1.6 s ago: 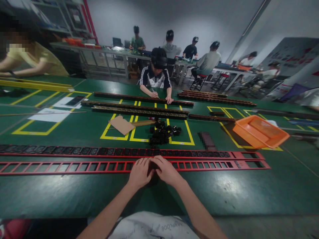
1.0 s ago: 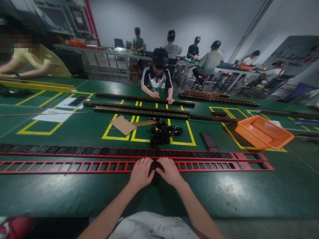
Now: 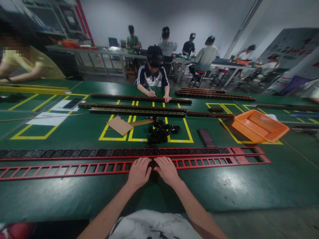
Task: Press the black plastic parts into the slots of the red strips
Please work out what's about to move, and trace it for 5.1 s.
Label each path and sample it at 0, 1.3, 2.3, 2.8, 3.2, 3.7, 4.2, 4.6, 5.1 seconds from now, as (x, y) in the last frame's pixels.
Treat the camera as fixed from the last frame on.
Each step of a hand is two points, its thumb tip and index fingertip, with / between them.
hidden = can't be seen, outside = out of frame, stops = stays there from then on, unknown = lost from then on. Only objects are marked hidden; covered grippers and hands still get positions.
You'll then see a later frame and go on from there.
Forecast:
small black plastic part: hidden hidden (150, 143) (147, 143) (144, 141) (139, 147) (143, 157) (144, 157) (139, 152)
left hand: (150, 167)/(152, 162) (150, 168)/(152, 161) (147, 144)/(152, 139) (149, 144)/(149, 142) (147, 143)/(147, 136) (143, 151)/(143, 143) (145, 161)/(144, 153) (145, 161)/(146, 152) (140, 157)/(141, 146)

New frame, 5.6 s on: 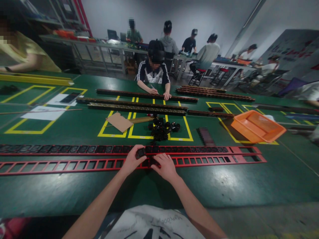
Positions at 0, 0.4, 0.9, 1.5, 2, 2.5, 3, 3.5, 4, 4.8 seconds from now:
small black plastic part: (141, 153) (145, 158) (146, 162) (146, 163) (146, 163) (146, 163) hidden hidden hidden (140, 163)
left hand: (146, 156)/(145, 148) (148, 161)/(150, 153) (148, 166)/(149, 158) (147, 167)/(149, 159) (146, 166)/(149, 158) (146, 163)/(148, 160) (146, 165)/(148, 162) (145, 164)/(148, 163) (145, 165)/(148, 162) (140, 166)/(144, 161)
right hand: (152, 165)/(152, 158) (152, 165)/(152, 158) (152, 165)/(152, 158) (151, 166)/(152, 158) (152, 165)/(152, 158) (152, 166)/(152, 158) (152, 166)/(152, 158) (152, 166)/(152, 158) (153, 166)/(151, 158) (146, 168)/(145, 160)

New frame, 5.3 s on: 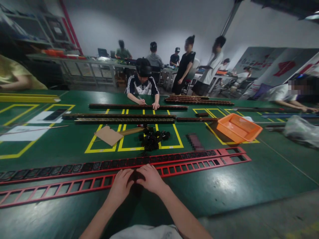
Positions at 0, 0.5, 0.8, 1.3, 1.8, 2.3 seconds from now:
small black plastic part: (140, 176) (140, 175) (148, 174) stops
small black plastic part: (133, 177) (134, 176) (142, 175) (144, 174) (145, 174) hidden
long red strip with open slots: (111, 181) (111, 180) (120, 179) stops
left hand: (130, 179)/(134, 172) (132, 180)/(136, 172) (141, 179)/(144, 171) (144, 178)/(148, 170) (145, 177)/(148, 172) (142, 147)/(145, 142)
right hand: (137, 181)/(136, 171) (139, 181)/(138, 172) (147, 179)/(146, 171) stops

